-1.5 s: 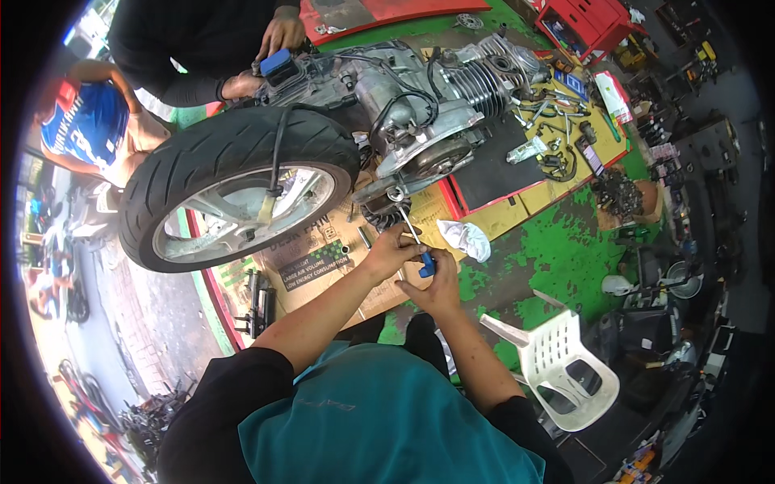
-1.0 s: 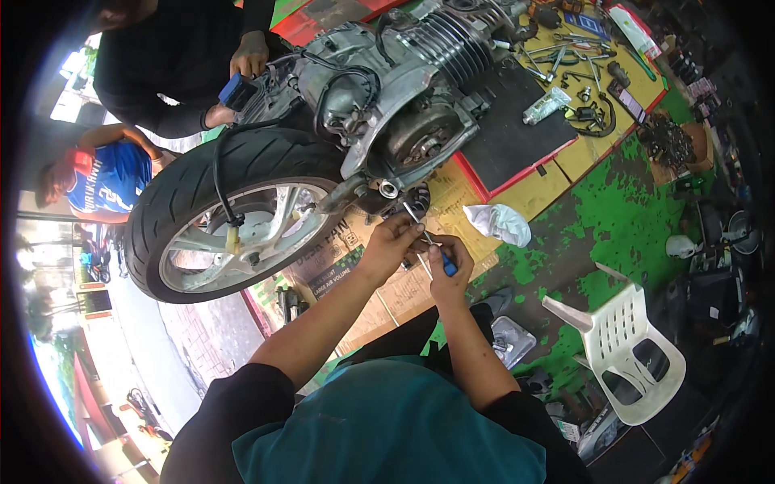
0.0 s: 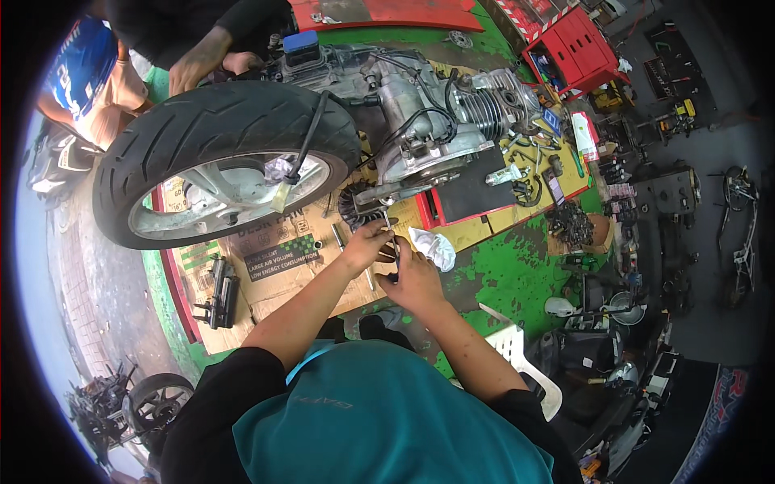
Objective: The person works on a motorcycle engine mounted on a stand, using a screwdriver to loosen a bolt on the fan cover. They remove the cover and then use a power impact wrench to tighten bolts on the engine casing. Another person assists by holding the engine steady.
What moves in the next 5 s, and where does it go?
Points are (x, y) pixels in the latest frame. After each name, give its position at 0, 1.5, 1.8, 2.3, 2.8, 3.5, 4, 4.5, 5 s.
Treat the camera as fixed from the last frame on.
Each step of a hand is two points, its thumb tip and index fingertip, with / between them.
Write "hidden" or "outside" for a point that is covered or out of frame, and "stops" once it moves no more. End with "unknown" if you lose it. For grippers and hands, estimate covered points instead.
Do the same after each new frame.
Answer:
blue T-handle wrench: (394, 240) (394, 229) (389, 223) (385, 223) (384, 226) (384, 226) (376, 230) (387, 244) (405, 222)
left hand: (391, 233)/(397, 223) (413, 288)/(398, 277) (409, 280)/(391, 279) (407, 278)/(385, 283) (402, 277)/(397, 276) (401, 279)/(385, 286) (401, 281)/(379, 294) (397, 287)/(390, 270) (404, 223)/(402, 212)
right hand: (385, 274)/(401, 240) (390, 232)/(399, 246) (388, 229)/(396, 248) (387, 230)/(393, 250) (384, 243)/(394, 245) (383, 236)/(392, 250) (379, 240)/(383, 257) (392, 255)/(402, 262) (409, 238)/(420, 249)

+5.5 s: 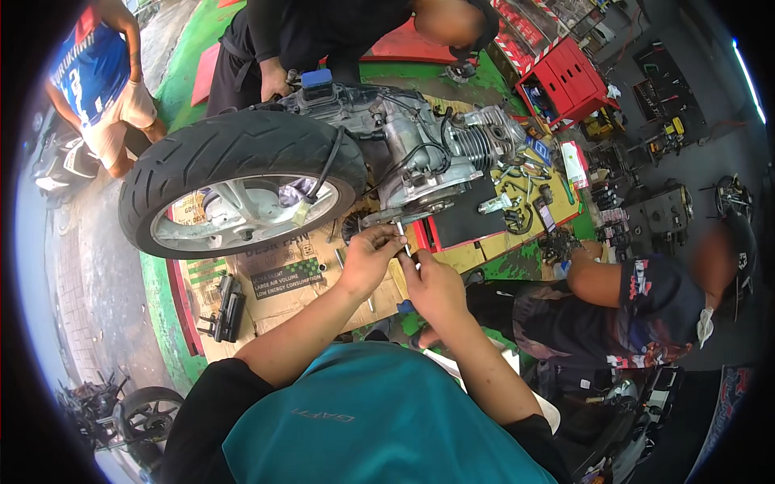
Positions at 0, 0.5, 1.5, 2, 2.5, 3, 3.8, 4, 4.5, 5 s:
blue T-handle wrench: (406, 246) (409, 262) (435, 263) (439, 256) (439, 255) (427, 265) (415, 278) (414, 249) (425, 262) (425, 262)
black plastic cooling fan: (358, 226) (358, 226) (358, 226) (358, 226) (358, 226) (358, 226) (358, 226) (358, 226) (358, 226) (371, 235)
left hand: (402, 239)/(402, 234) (399, 238)/(398, 233) (413, 340)/(420, 306) (409, 341)/(415, 325) (425, 324)/(433, 307) (424, 312)/(437, 287) (325, 296)/(323, 274) (363, 294)/(358, 270) (363, 292)/(351, 282) (384, 247)/(356, 218)
right hand: (408, 262)/(415, 262) (392, 293)/(414, 266) (405, 287)/(412, 282) (398, 280)/(412, 266) (409, 282)/(420, 276) (403, 274)/(418, 275) (404, 308)/(409, 295) (408, 281)/(410, 267) (438, 304)/(434, 289) (489, 311)/(488, 303)

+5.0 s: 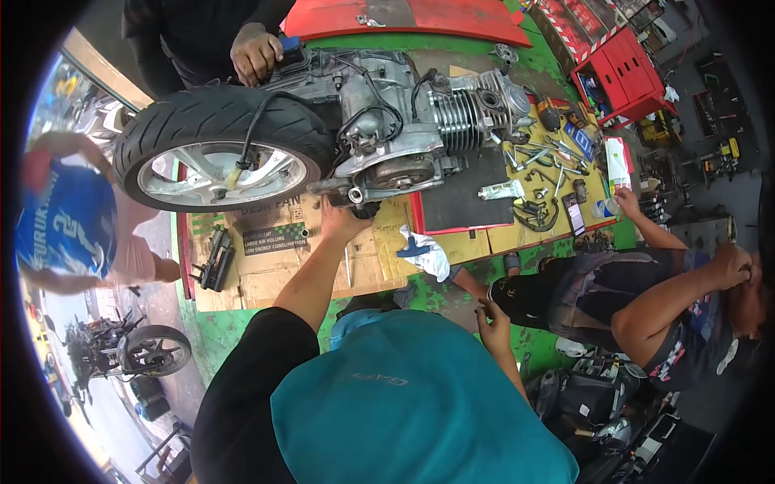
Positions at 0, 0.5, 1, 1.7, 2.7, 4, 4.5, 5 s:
black plastic cooling fan: (362, 207) (322, 264) (299, 283) (322, 273) (317, 270) (333, 264) (366, 270) (393, 265)
left hand: (374, 221)/(350, 188) (335, 294)/(296, 243) (319, 311)/(270, 265) (333, 299)/(298, 246) (348, 294)/(300, 241) (325, 289)/(305, 255) (348, 283)/(346, 277) (367, 281)/(366, 275)
right hand: (479, 311)/(481, 302) (375, 267)/(376, 255) (367, 255)/(371, 248) (379, 260)/(381, 257) (328, 272)/(324, 266) (347, 250)/(355, 226) (371, 260)/(376, 238) (397, 258)/(403, 231)

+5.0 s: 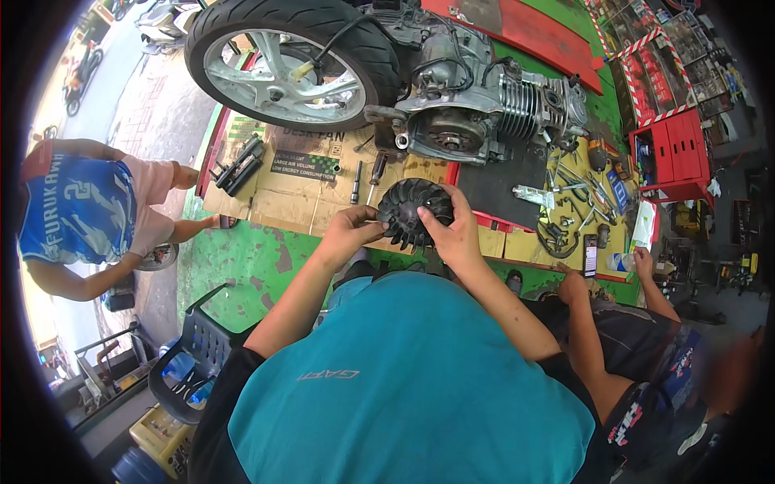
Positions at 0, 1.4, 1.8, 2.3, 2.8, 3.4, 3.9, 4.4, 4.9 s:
black plastic cooling fan: (415, 213) (417, 228) (411, 231) (415, 231) (414, 223) (414, 230) (381, 243) (310, 237) (319, 192)
metal socket with extension: (356, 183) (356, 183) (356, 183) (356, 183) (356, 183) (356, 183) (356, 183) (356, 182) (387, 196)
left hand: (382, 227)/(383, 221) (388, 214)/(397, 203) (403, 211)/(409, 205) (410, 219)/(418, 211) (410, 214)/(410, 208) (410, 224)/(409, 218) (372, 231)/(360, 210) (293, 237)/(285, 225) (297, 189)/(296, 178)
right hand: (421, 210)/(435, 188) (422, 224)/(428, 206) (419, 225)/(420, 205) (416, 225)/(419, 202) (414, 225)/(422, 197) (412, 234)/(420, 202) (386, 250)/(384, 214) (352, 201)/(367, 197) (379, 212)/(381, 221)

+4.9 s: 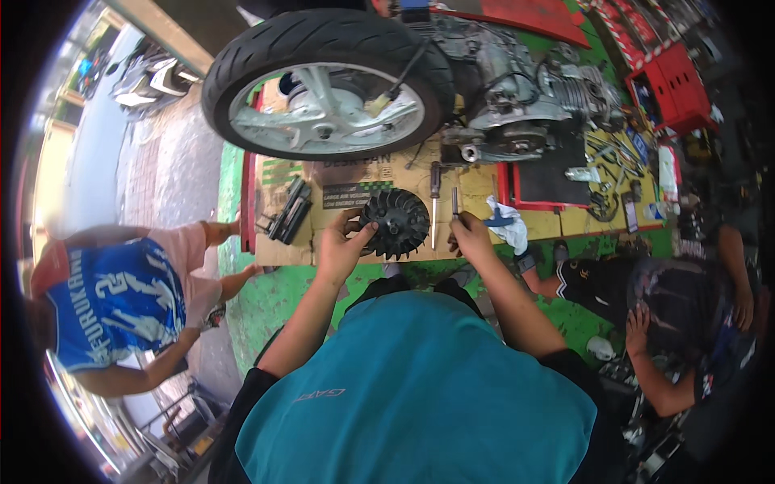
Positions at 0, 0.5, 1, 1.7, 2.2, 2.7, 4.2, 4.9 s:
black plastic cooling fan: (395, 223) (475, 209) (512, 197) (507, 187) (505, 176) (504, 172) (499, 202) (506, 164)
metal socket with extension: (455, 208) (523, 246) (545, 227) (552, 219) (548, 210) (542, 191) (543, 173) (540, 183)
left hand: (374, 225)/(365, 214) (456, 214)/(444, 197) (494, 213)/(480, 186) (493, 205)/(478, 187) (486, 190)/(469, 170) (489, 186)/(473, 165) (490, 199)/(472, 178) (494, 175)/(470, 150)
right hand: (450, 225)/(453, 232) (516, 261)/(521, 252) (542, 240)/(530, 238) (550, 218)/(531, 217) (546, 216)/(540, 216) (539, 203)/(531, 204) (544, 198)/(534, 198) (534, 179)/(525, 189)

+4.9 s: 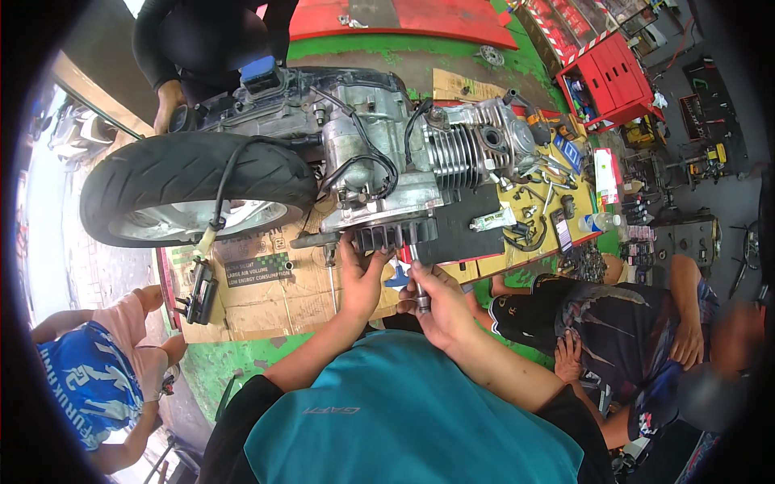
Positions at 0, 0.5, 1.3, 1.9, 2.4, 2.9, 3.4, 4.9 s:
black plastic cooling fan: (394, 235) (391, 222) (386, 213) (380, 211) (380, 213) (380, 213) (382, 214) (360, 219)
metal socket with extension: (418, 277) (416, 268) (411, 267) (405, 262) (405, 261) (405, 264) (402, 259) (390, 267)
left hand: (380, 251)/(352, 224) (376, 241)/(357, 218) (366, 235)/(354, 214) (362, 236)/(343, 212) (359, 236)/(345, 216) (356, 236)/(345, 219) (362, 238)/(347, 219) (346, 243)/(327, 223)
right hand: (418, 263)/(410, 271) (424, 254)/(415, 264) (419, 259)/(412, 272) (413, 249)/(404, 257) (411, 247)/(403, 257) (409, 242)/(398, 254) (408, 243)/(396, 254) (392, 243)/(381, 256)

